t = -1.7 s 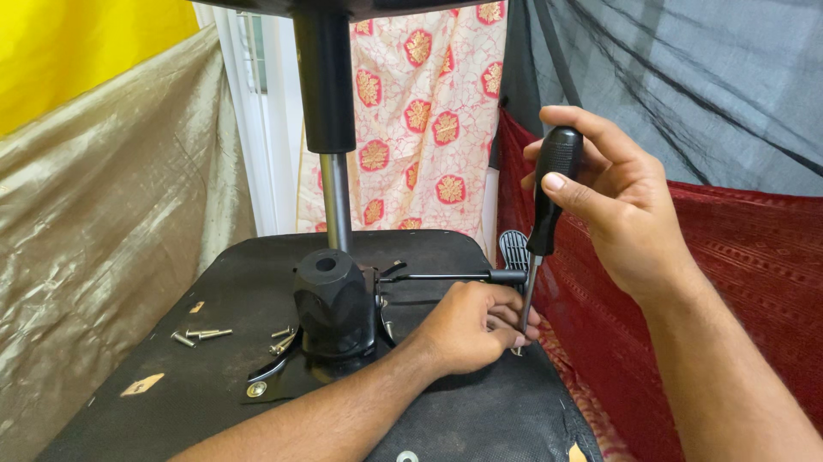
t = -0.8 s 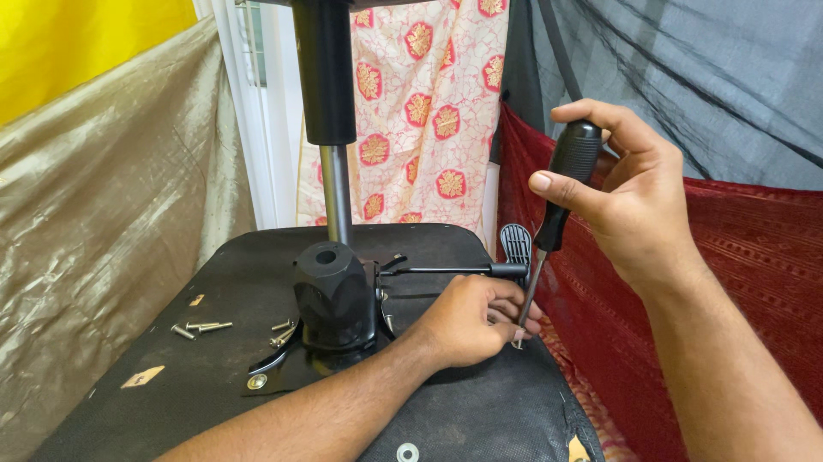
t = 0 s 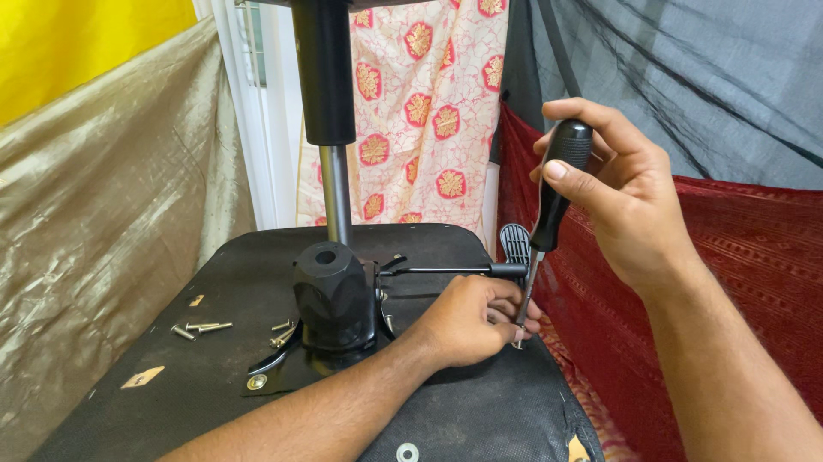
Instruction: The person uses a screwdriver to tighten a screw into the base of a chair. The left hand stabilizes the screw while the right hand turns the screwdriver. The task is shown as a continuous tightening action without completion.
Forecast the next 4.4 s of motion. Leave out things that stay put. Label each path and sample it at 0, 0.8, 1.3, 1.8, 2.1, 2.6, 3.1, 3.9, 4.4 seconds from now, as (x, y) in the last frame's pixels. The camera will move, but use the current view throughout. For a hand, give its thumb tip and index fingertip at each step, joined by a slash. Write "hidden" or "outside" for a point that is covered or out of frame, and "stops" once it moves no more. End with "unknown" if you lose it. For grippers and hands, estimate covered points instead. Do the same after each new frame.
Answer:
right hand: (546, 172)/(551, 112) (546, 180)/(555, 112) (549, 179)/(553, 112) (549, 168)/(552, 113) (547, 170)/(551, 112) (546, 180)/(550, 111) (547, 180)/(540, 110) (550, 183)/(548, 114) (539, 189)/(546, 118)

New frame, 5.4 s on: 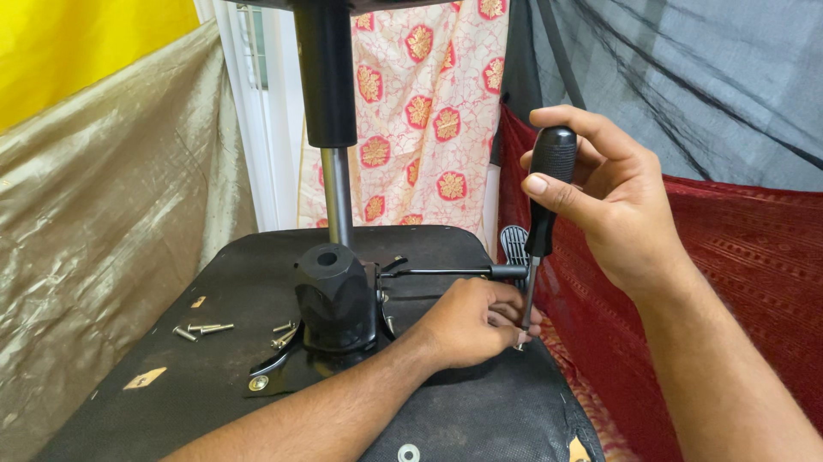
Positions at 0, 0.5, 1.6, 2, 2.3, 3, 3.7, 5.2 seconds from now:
right hand: (526, 187)/(537, 119) (531, 186)/(538, 117) (534, 186)/(544, 118) (530, 187)/(540, 120) (518, 197)/(527, 128) (552, 178)/(559, 109) (542, 183)/(552, 114) (540, 180)/(551, 116)

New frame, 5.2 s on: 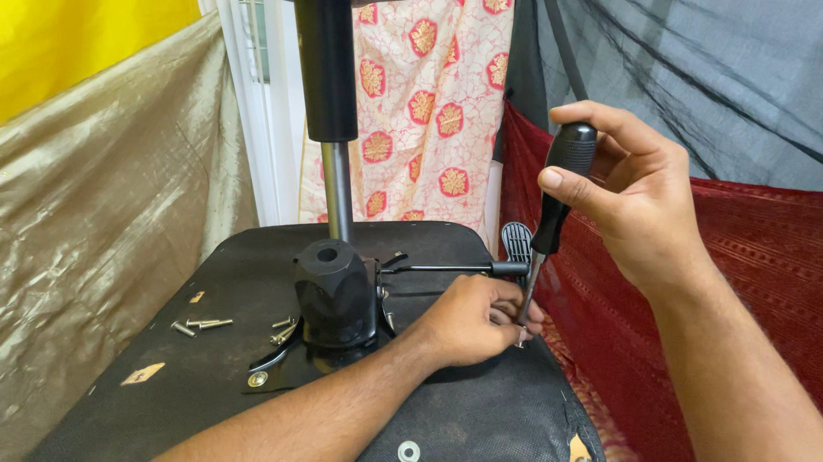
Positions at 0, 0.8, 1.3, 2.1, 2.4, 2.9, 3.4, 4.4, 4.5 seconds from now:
right hand: (543, 180)/(554, 117) (555, 168)/(556, 106) (542, 181)/(553, 119) (543, 182)/(554, 122) (559, 178)/(551, 114) (544, 178)/(554, 120) (537, 184)/(547, 115) (555, 160)/(549, 115) (546, 166)/(551, 112)

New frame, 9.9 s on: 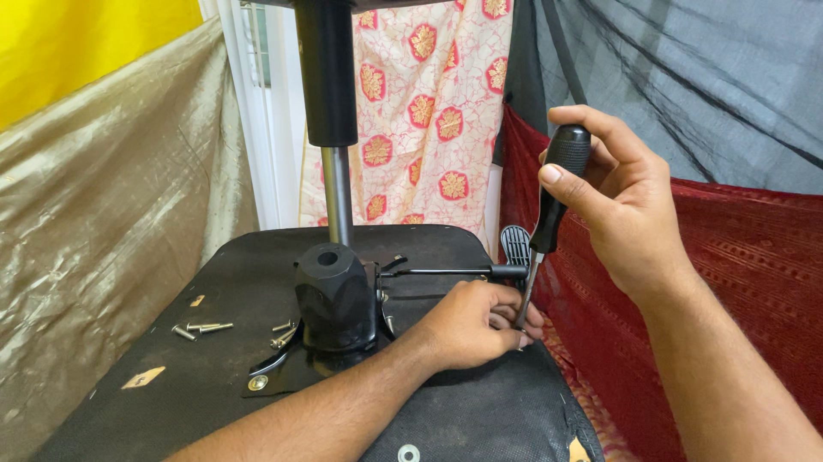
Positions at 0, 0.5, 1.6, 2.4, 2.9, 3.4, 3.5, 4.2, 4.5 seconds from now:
right hand: (542, 175)/(552, 117) (544, 178)/(556, 115) (548, 175)/(561, 116) (568, 163)/(564, 109) (565, 163)/(568, 115) (550, 171)/(565, 122) (558, 167)/(567, 121) (567, 170)/(561, 123) (551, 177)/(561, 128)

